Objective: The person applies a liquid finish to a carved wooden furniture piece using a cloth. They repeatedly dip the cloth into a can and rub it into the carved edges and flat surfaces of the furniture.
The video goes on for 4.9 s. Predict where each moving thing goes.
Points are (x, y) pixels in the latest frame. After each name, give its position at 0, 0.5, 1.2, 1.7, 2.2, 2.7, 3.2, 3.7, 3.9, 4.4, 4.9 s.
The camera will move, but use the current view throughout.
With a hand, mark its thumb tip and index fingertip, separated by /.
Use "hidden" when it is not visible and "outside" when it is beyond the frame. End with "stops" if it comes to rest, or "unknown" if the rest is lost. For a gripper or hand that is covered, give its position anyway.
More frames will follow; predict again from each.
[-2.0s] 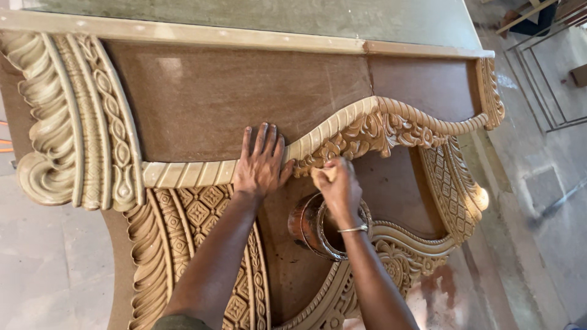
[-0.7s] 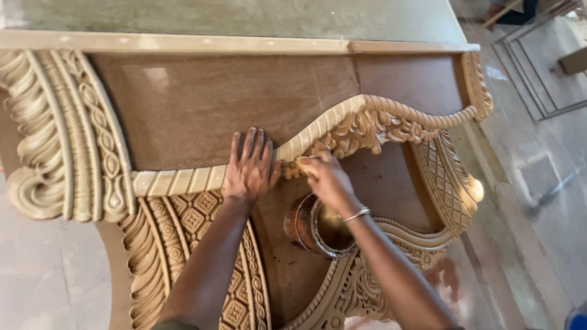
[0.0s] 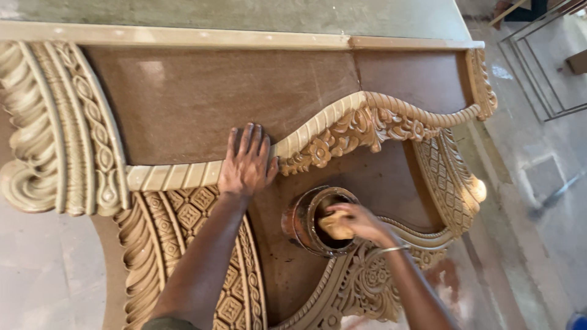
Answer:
small tan cloth wad: (336, 225) (379, 239) (346, 103) (341, 103) (350, 98) (359, 100) (359, 101) (319, 106) (303, 118) (309, 109) (152, 168)
left hand: (274, 158)/(264, 134) (270, 143)/(252, 121) (278, 138)/(256, 117) (276, 137)/(255, 118) (276, 135)/(255, 117) (275, 136)/(255, 118) (274, 138)/(254, 119) (272, 138)/(253, 120) (273, 136)/(256, 118) (269, 131)/(257, 112) (72, 164)/(52, 141)
right hand: (341, 223)/(331, 215) (381, 228)/(378, 230) (342, 103)/(342, 94) (345, 102)/(342, 99) (348, 97)/(348, 97) (361, 104)/(357, 102) (360, 109)/(355, 106) (328, 116)/(315, 110) (316, 127)/(300, 121) (320, 117)/(305, 108) (182, 177)/(149, 172)

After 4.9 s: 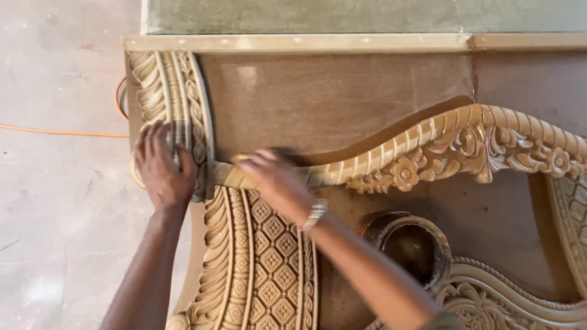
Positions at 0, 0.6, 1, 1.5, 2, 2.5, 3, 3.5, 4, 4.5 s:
small tan cloth wad: (240, 160) (217, 117) (220, 144) (215, 115) (234, 50) (323, 54) (315, 51) (418, 55) (513, 55) (403, 266)
left hand: (182, 146)/(172, 124) (190, 145)/(176, 118) (193, 146)/(179, 115) (194, 146)/(179, 115) (193, 146)/(179, 118) (194, 143)/(179, 115) (328, 152)/(316, 121) (354, 151)/(341, 121) (353, 153)/(343, 128) (339, 155)/(330, 131)
right hand: (263, 174)/(237, 164) (228, 121)/(213, 118) (227, 147)/(211, 135) (218, 128)/(208, 115) (236, 53)/(235, 42) (330, 60)/(327, 52) (327, 57)/(326, 43) (425, 56)/(432, 40) (510, 55)/(526, 45) (409, 270)/(398, 255)

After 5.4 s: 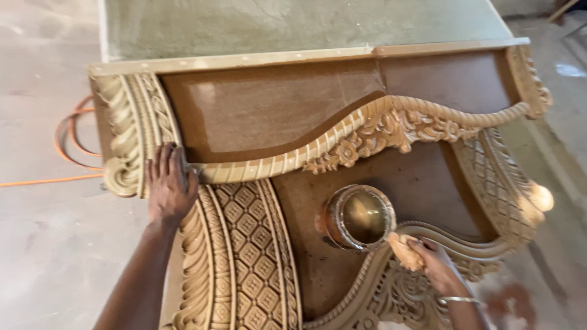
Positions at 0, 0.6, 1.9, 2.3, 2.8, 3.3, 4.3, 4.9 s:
small tan cloth wad: (405, 251) (252, 195) (218, 175) (213, 178) (205, 192) (203, 191) (231, 184) (228, 184)
left hand: (192, 171)/(176, 147) (172, 161)/(163, 140) (176, 161)/(166, 133) (178, 162)/(169, 135) stops
right hand: (410, 242)/(404, 244) (246, 206)/(252, 178) (220, 194)/(213, 170) (214, 187)/(208, 176) (207, 203)/(198, 179) (202, 198)/(197, 174) (224, 186)/(229, 176) (225, 186)/(230, 177)

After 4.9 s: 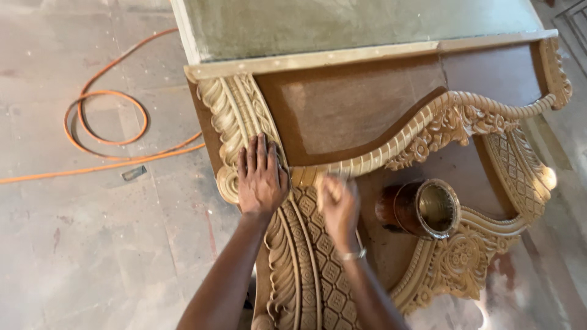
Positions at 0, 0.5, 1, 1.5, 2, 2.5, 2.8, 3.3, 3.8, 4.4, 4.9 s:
small tan cloth wad: (324, 186) (328, 189) (330, 191) (329, 202) (343, 203) (411, 212) (443, 216) (442, 225) (345, 157) (346, 167) (354, 165)
right hand: (320, 188)/(324, 178) (320, 195)/(320, 181) (324, 193)/(328, 178) (324, 203)/(330, 186) (338, 207)/(339, 190) (414, 210)/(414, 206) (449, 214)/(436, 203) (455, 220)/(444, 215) (339, 168)/(340, 151) (342, 179)/(345, 156) (350, 172)/(354, 151)

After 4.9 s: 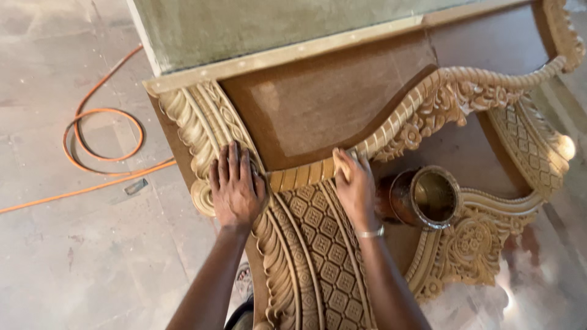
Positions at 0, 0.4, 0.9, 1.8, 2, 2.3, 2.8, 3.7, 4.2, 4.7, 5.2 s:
small tan cloth wad: (341, 162) (333, 196) (304, 204) (351, 155) (346, 170) (345, 155) (357, 165) (354, 152) (361, 129) (377, 139) (375, 138)
left hand: (254, 175)/(243, 148) (253, 174)/(241, 148) (253, 174)/(240, 149) (252, 174)/(241, 149) (252, 175)/(241, 148) (273, 177)/(264, 149) (303, 170)/(291, 145) (304, 173)/(286, 149) stops
right hand: (337, 170)/(340, 148) (331, 200)/(337, 181) (301, 207)/(304, 196) (346, 164)/(347, 147) (343, 188)/(344, 169) (346, 162)/(344, 147) (351, 159)/(357, 152) (347, 153)/(352, 147) (357, 127)/(360, 120) (371, 137)/(373, 131) (379, 148)/(376, 120)

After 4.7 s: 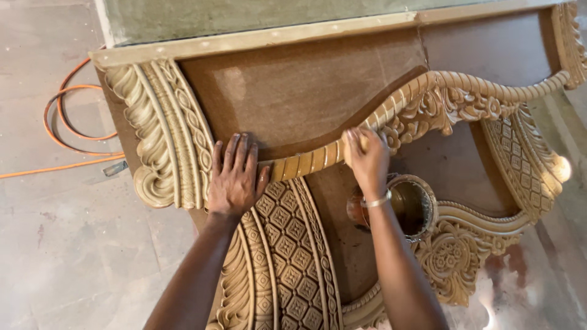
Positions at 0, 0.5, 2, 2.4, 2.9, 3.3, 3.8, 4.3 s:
small tan cloth wad: (356, 142) (353, 141) (428, 220) (435, 227) (368, 153) (353, 135) (352, 127) (355, 113)
left hand: (266, 168)/(250, 143) (268, 169)/(251, 143) (330, 276)/(330, 265) (336, 273)/(333, 265) (336, 239)/(333, 232) (308, 111)/(305, 86) (313, 111)/(307, 84) (314, 112)/(308, 86)
right hand: (349, 139)/(352, 133) (357, 151)/(356, 122) (435, 218)/(424, 208) (438, 219)/(432, 216) (361, 147)/(359, 136) (353, 152)/(345, 139) (354, 143)/(345, 134) (359, 128)/(349, 119)

